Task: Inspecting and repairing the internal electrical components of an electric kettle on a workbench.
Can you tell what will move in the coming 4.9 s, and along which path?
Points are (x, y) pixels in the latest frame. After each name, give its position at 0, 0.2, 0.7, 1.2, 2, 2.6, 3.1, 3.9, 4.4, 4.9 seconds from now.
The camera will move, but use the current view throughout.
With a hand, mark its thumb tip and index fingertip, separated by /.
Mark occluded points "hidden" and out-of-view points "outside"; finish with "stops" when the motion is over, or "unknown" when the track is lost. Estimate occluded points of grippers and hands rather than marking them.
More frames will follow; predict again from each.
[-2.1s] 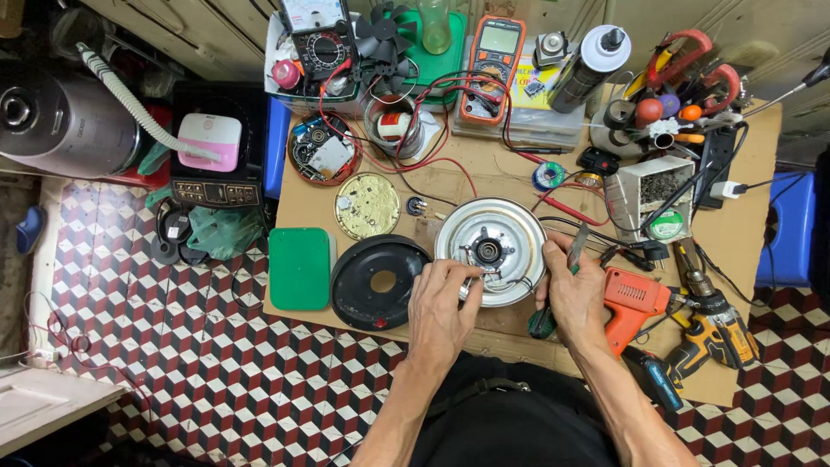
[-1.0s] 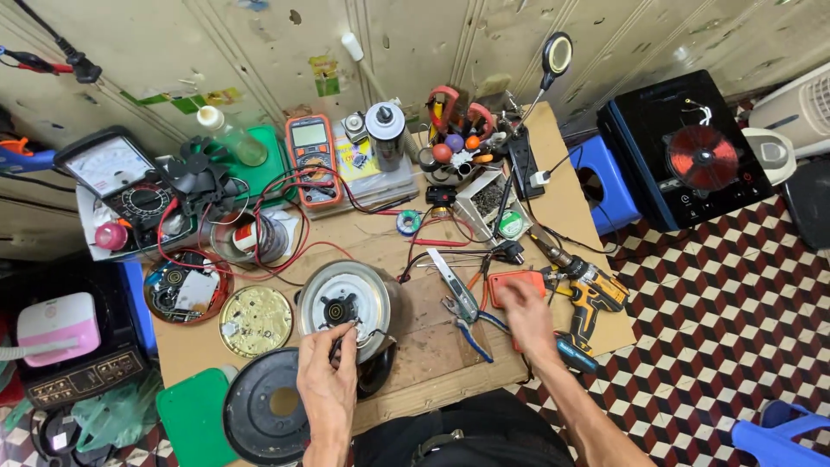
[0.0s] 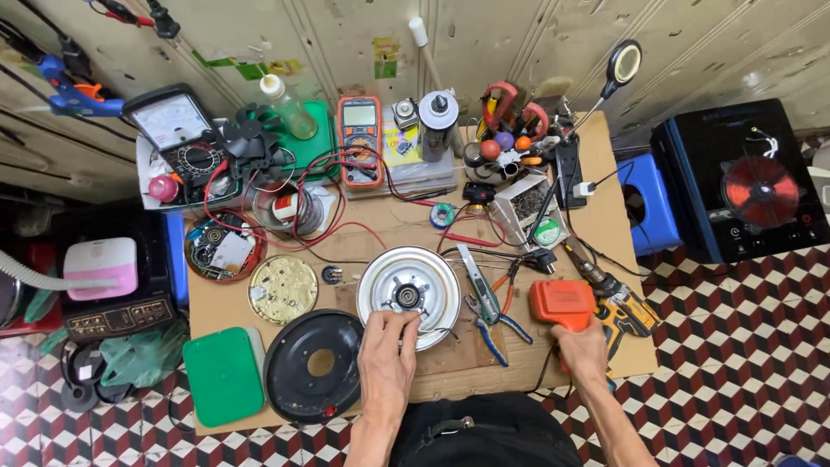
stainless steel electric kettle: (409, 298) (403, 293) (385, 311) (365, 310) (366, 312) (391, 321) (414, 303) (413, 310) stops
orange soldering gun: (563, 302) (624, 310) (599, 259) (594, 269) (512, 313) (517, 313) (588, 243) (577, 213) stops
left hand: (415, 325)/(412, 314) (408, 321)/(406, 310) (383, 339)/(380, 328) (320, 347)/(321, 339) (326, 350)/(327, 342) (394, 348)/(391, 340) (423, 323)/(420, 315) (420, 337)/(418, 325) (421, 335)/(420, 324) (426, 336)/(418, 330)
right hand: (557, 327)/(577, 321) (588, 330)/(583, 321) (554, 267)/(556, 270) (547, 283)/(549, 281) (512, 329)/(516, 314) (502, 332)/(512, 327) (548, 252)/(553, 255) (542, 230)/(545, 239) (539, 231)/(543, 243) (547, 232)/(556, 235)

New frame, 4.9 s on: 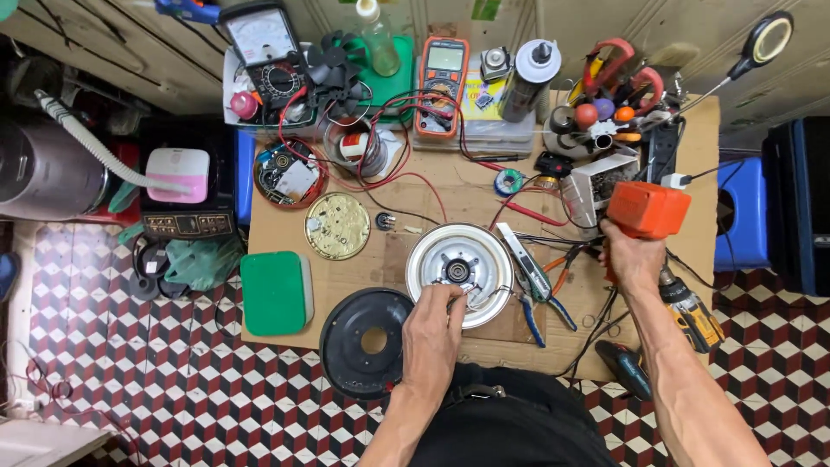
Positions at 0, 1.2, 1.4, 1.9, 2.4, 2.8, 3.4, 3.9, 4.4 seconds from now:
orange soldering gun: (646, 210) (671, 233) (650, 314) (586, 355) (582, 349) (577, 344) (572, 339) (565, 339) (578, 324)
left hand: (462, 301)/(456, 294) (472, 309)/(472, 296) (477, 307)/(477, 291) (472, 296)/(468, 295) (468, 296)/(464, 296) (466, 297)/(463, 296) (467, 297)/(463, 296) (465, 297)/(462, 293) (464, 297)/(463, 288)
right hand: (605, 222)/(613, 227) (617, 241)/(629, 238) (591, 323)/(601, 306) (544, 371)/(549, 354) (540, 365)/(549, 331) (537, 364)/(543, 340) (537, 359)/(540, 323) (535, 356)/(526, 320) (549, 353)/(554, 338)

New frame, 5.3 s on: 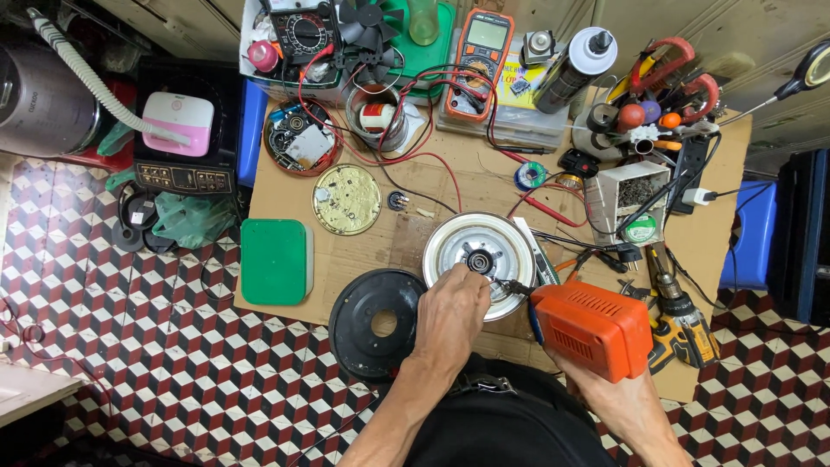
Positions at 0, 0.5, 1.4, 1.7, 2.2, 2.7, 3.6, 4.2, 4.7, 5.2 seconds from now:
left hand: (482, 287)/(479, 288) (486, 293)/(483, 288) (486, 295)/(485, 283) (485, 293)/(482, 289) (486, 294)/(482, 291) (483, 298)/(480, 281) (479, 303)/(473, 292) stops
right hand: (550, 349)/(557, 336) (551, 346)/(560, 352) (552, 347)/(555, 322) (548, 357)/(546, 322) (555, 346)/(559, 343) (551, 342)/(551, 298) (558, 349)/(563, 321) (560, 353)/(565, 344) (560, 349)/(563, 345) (562, 355)/(568, 354)

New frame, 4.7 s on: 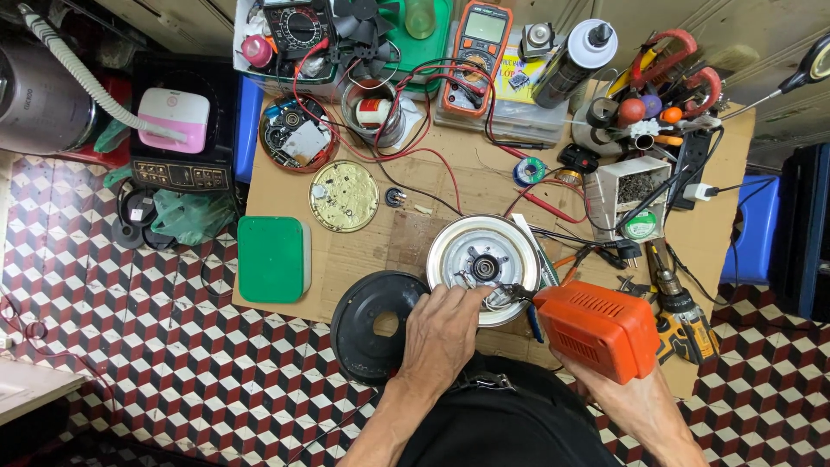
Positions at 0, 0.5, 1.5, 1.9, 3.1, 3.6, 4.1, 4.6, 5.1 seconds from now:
orange soldering gun: (595, 331) (598, 333) (563, 319) (557, 317) (554, 314) (551, 318) (553, 315) stops
left hand: (477, 308)/(488, 287) (474, 303)/(482, 290) (465, 294)/(452, 298) (466, 297)/(454, 301) (467, 298)/(454, 301) (468, 300)/(456, 303) stops
right hand: (557, 347)/(560, 342) (558, 353)/(565, 351) (524, 339)/(531, 335) (520, 336)/(524, 318) (517, 335)/(523, 301) (515, 339)/(516, 297) (516, 337)/(522, 296) (523, 339)/(527, 305) (521, 335)/(531, 296)

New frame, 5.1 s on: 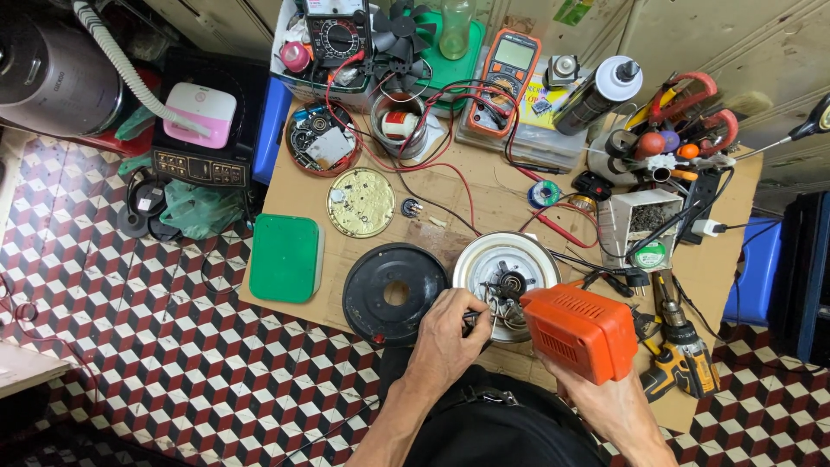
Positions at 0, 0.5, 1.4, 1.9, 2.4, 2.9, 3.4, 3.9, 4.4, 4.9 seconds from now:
stainless steel electric kettle: (506, 287) (504, 286) (486, 266) (468, 264) (472, 261) (499, 274) (484, 268) (484, 277) stops
orange soldering gun: (580, 333) (573, 334) (596, 320) (535, 308) (553, 309) stops
round black kettle base: (396, 293) (396, 293) (396, 293) (396, 293) (396, 293) (346, 263) (338, 255) stops
left hand: (488, 316)/(478, 309) (487, 317)/(478, 309) (455, 293)/(444, 279) (438, 287)/(430, 275) (415, 284)/(405, 271) (356, 228)/(341, 215) (453, 302)/(430, 251) (451, 308)/(431, 256) (442, 297)/(439, 259) (442, 297)/(436, 260)
right hand: (539, 350)/(550, 312) (539, 352)/(546, 314) (595, 336)/(628, 321) (533, 323)/(551, 292) (441, 348)/(461, 335) (451, 359)/(462, 343) (423, 339)/(439, 333) (462, 332)/(474, 328) (470, 326)/(478, 327) (474, 328)/(475, 328)

